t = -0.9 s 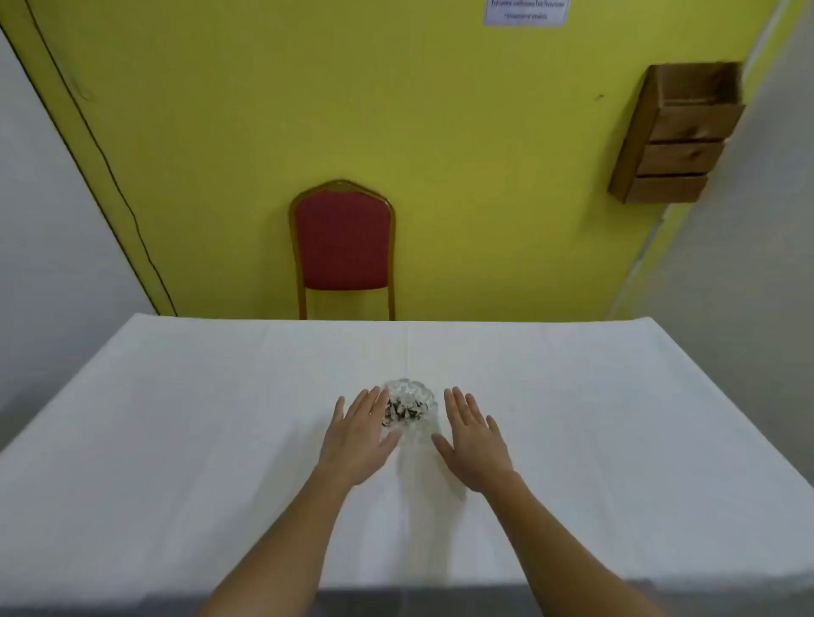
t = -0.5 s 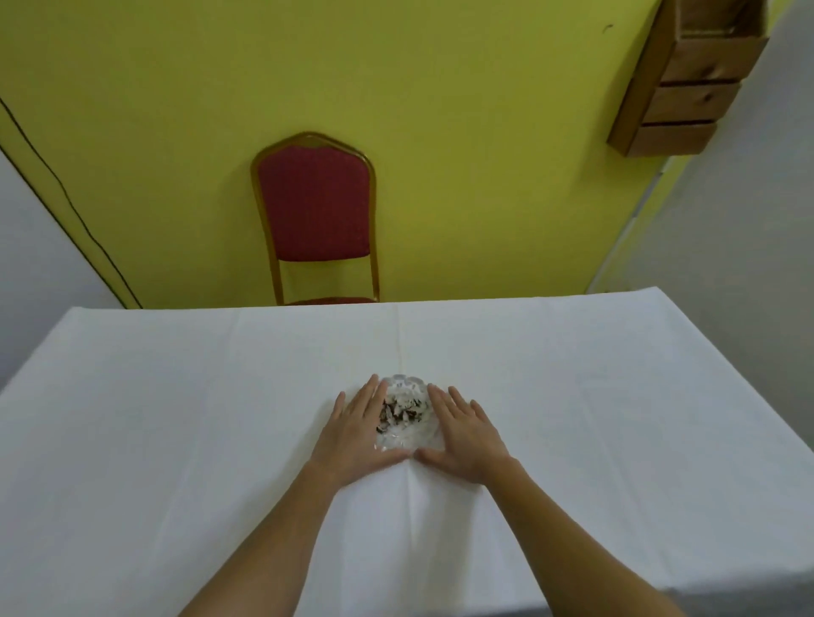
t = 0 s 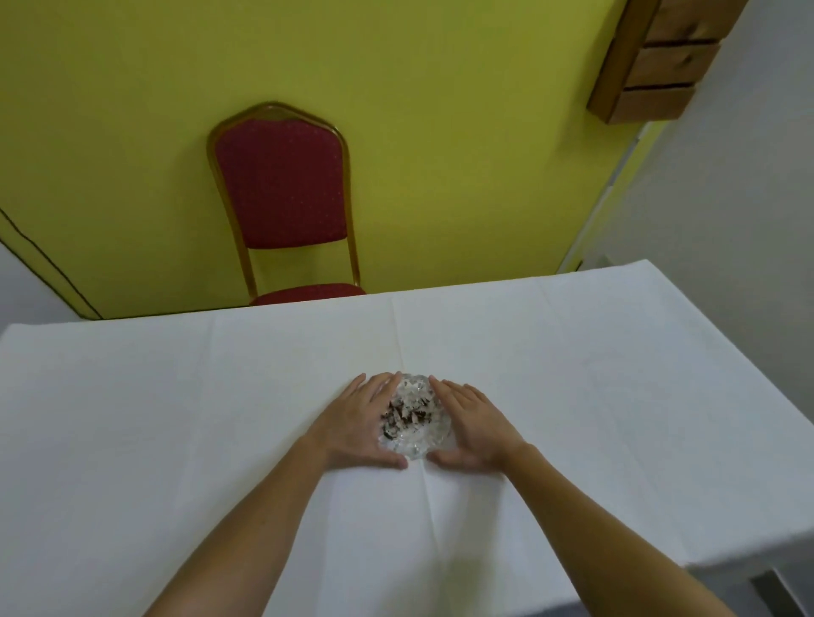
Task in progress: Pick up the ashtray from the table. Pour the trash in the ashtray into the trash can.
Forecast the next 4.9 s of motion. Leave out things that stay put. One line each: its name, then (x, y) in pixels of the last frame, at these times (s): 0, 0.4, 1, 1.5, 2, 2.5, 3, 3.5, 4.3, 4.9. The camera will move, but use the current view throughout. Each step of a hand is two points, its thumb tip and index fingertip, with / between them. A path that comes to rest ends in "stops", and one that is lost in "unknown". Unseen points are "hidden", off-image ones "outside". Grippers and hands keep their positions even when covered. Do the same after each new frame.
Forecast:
clear glass ashtray: (415, 416) (464, 401) outside outside outside outside outside outside outside outside
pile of ash and burnt scraps: (407, 413) (454, 395) outside outside outside outside outside hidden hidden hidden
left hand: (414, 463)/(398, 368) (454, 452)/(446, 357) outside outside outside outside outside outside outside outside
right hand: (425, 450)/(433, 375) (474, 442)/(485, 364) outside outside outside outside outside outside outside outside

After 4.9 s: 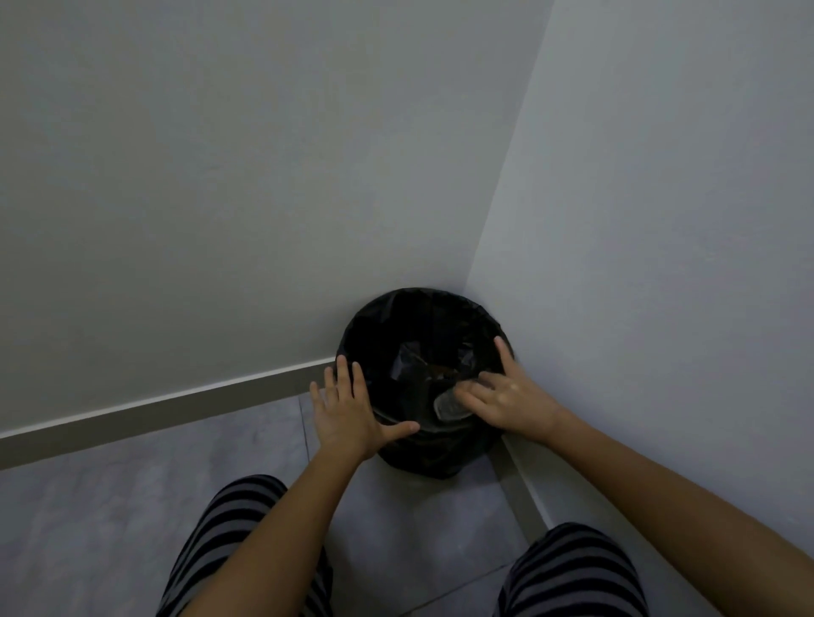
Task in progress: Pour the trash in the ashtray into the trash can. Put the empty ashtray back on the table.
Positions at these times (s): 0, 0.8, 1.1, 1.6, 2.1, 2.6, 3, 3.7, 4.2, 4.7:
clear glass ashtray: (455, 403) (453, 409) (441, 412) (453, 353) (451, 339) (440, 331) (417, 274) hidden hidden hidden
left hand: (418, 423)/(354, 359) (421, 417)/(355, 355) (418, 419)/(351, 359) (441, 409)/(399, 321) (453, 387)/(422, 289) (439, 375)/(416, 281) (421, 329)/(380, 219) unknown
right hand: (483, 375)/(470, 381) (485, 382)/(466, 378) (479, 394)/(458, 385) (468, 337)/(475, 332) (455, 335)/(460, 296) (441, 373)/(461, 281) (438, 335)/(431, 215) unknown

